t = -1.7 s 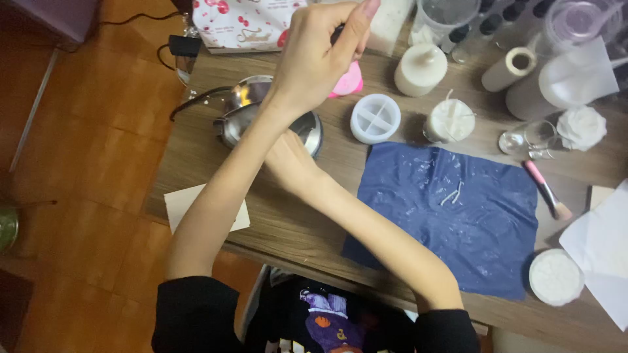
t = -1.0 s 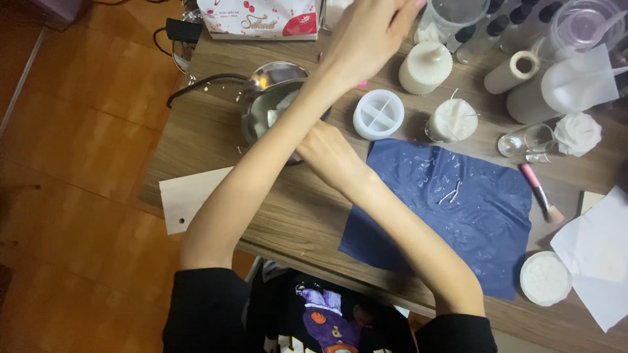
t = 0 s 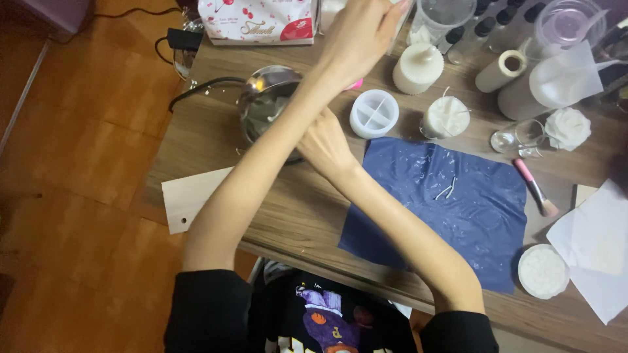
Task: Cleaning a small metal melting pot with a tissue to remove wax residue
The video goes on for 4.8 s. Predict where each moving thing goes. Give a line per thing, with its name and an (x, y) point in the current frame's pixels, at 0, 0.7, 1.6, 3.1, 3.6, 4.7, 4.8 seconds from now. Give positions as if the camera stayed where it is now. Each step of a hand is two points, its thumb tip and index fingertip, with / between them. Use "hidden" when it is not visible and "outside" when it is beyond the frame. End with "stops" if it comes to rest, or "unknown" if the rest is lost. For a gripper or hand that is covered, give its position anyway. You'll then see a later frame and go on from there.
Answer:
small steel melting pot with black handle: (278, 116) (283, 112) (285, 113) (283, 117) (290, 119) (288, 132) (287, 133)
crumpled white tissue: (275, 116) hidden hidden hidden (273, 130) (275, 141) (275, 141)
left hand: (406, 1)/(381, 34) (403, 2)/(395, 6) (413, 9)/(383, 38) (402, 39)/(382, 53) (385, 66)/(381, 70) (248, 165)/(242, 163) (242, 166)/(242, 166)
right hand: (298, 126)/(289, 113) (305, 138)/(306, 137) (318, 136)/(315, 135) (301, 150)/(302, 148) (299, 143)/(297, 138) (285, 143)/(285, 143) (284, 140)/(284, 142)

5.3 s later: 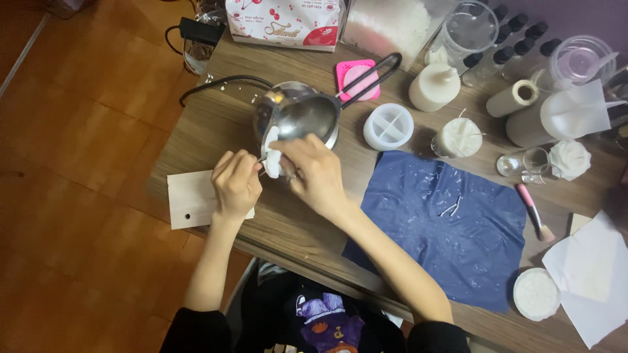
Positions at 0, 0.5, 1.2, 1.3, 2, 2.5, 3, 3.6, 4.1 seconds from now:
small steel melting pot with black handle: (301, 126) (307, 124) (314, 127) (312, 125) (319, 121) (323, 121) (325, 118) (322, 120) (322, 124)
crumpled white tissue: (272, 156) (278, 161) (292, 148) (288, 152) (297, 164) (306, 131) (300, 141) (289, 148) (293, 158)
left hand: (261, 166)/(255, 171) (269, 166)/(257, 170) (271, 151)/(261, 163) (268, 149)/(260, 164) (287, 140)/(266, 167) (292, 136)/(265, 160) (293, 134)/(266, 159) (286, 133)/(258, 159) (280, 141)/(255, 164)
right hand: (281, 159)/(273, 151) (287, 159)/(275, 149) (314, 162)/(293, 144) (312, 166)/(288, 144) (312, 165)/(294, 151) (324, 144)/(310, 138) (311, 127)/(303, 130) (296, 143)/(299, 144) (293, 141)/(286, 147)

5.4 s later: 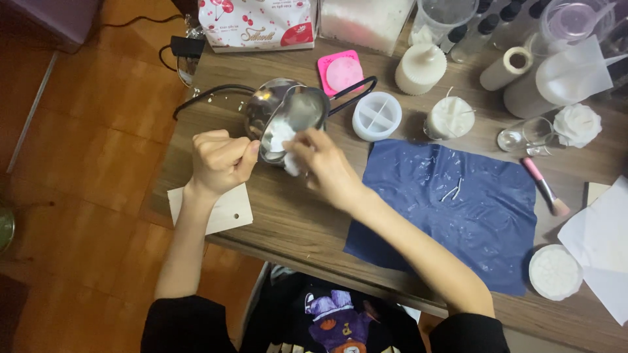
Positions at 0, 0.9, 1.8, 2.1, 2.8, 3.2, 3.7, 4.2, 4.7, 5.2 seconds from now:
small steel melting pot with black handle: (294, 122) (290, 112) (298, 112) (312, 114) (312, 116) (315, 113) (315, 115) (314, 112) (310, 107) (298, 116)
crumpled white tissue: (284, 142) (288, 133) (302, 118) (304, 123) (302, 122) (301, 133) (295, 134) (291, 147) (291, 138) (341, 151)
left hand: (258, 137)/(234, 167) (262, 134)/(239, 163) (273, 138)/(254, 154) (292, 135)/(275, 149) (295, 137)/(279, 148) (295, 129)/(281, 146) (292, 134)/(275, 154) (289, 130)/(274, 149) (286, 129)/(271, 141) (273, 122)/(251, 147)
right hand: (301, 162)/(291, 154) (302, 133)/(309, 142) (317, 131)/(314, 130) (318, 135)/(311, 133) (318, 138)/(312, 138) (312, 151)/(307, 145) (307, 155)/(302, 146) (290, 145)/(291, 143) (292, 126)/(292, 126) (356, 142)/(328, 120)

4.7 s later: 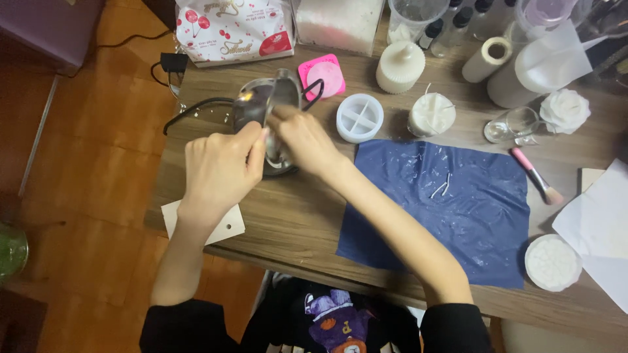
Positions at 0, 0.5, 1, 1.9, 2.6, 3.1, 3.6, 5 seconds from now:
small steel melting pot with black handle: (283, 114) (269, 124) (254, 117) (261, 114) (265, 119) (273, 117) (269, 114) (260, 109)
crumpled white tissue: (273, 145) (320, 154) (316, 139) (324, 133) (280, 137) (281, 148) (276, 149) (270, 145)
left hand: (260, 137)/(247, 151) (244, 132)/(226, 158) (226, 127)/(219, 147) (231, 124)/(229, 135) (247, 134)/(231, 152) (251, 127)/(237, 150) (254, 115)/(241, 134) (250, 103)/(233, 111)
right hand: (273, 133)/(273, 134) (333, 145)/(306, 124) (324, 142)/(312, 135) (324, 112)/(319, 108) (279, 178)/(252, 155) (296, 185)/(252, 150) (297, 179)/(256, 156) (303, 163)/(264, 142)

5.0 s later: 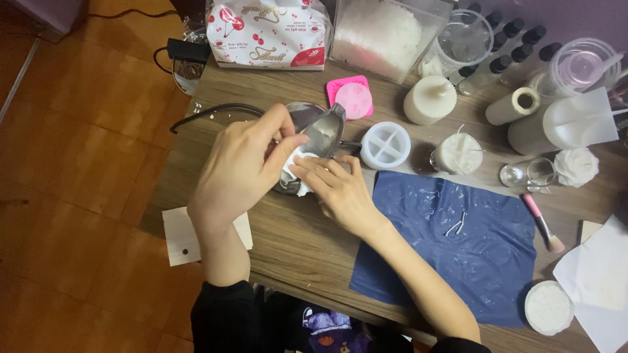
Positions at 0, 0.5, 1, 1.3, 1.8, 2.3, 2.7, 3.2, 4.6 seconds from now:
crumpled white tissue: (298, 169) (303, 161) (313, 149) (326, 138) (328, 140) hidden hidden hidden (315, 180)
left hand: (305, 137)/(283, 142) (298, 138)/(315, 108) (301, 135)/(318, 115) (297, 132)/(317, 114) (295, 130)/(317, 114) (302, 128)/(318, 113) stops
right hand: (328, 190)/(293, 167) (337, 191)/(295, 164) (321, 176)/(300, 158) (322, 163)/(304, 145) (328, 160)/(306, 146) (315, 156)/(312, 157) (324, 185)/(314, 173) (316, 141)/(318, 154) (319, 181)/(305, 171)

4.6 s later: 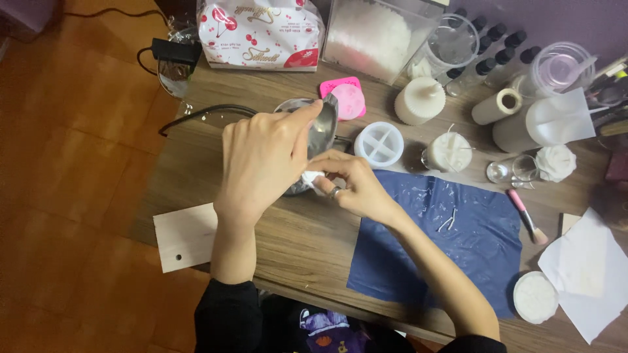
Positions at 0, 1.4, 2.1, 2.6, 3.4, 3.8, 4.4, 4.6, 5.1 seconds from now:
crumpled white tissue: (312, 178) (327, 115) (330, 102) (315, 135) (317, 125) (314, 160) (313, 131) (309, 168) (318, 123)
right hand: (316, 179)/(302, 170) (328, 137)/(315, 134) (322, 129)/(320, 124) (334, 152)/(318, 143) (329, 130)/(326, 128) (337, 166)/(321, 158) (320, 142)/(315, 133) (330, 174)/(306, 161) (329, 134)/(323, 123)

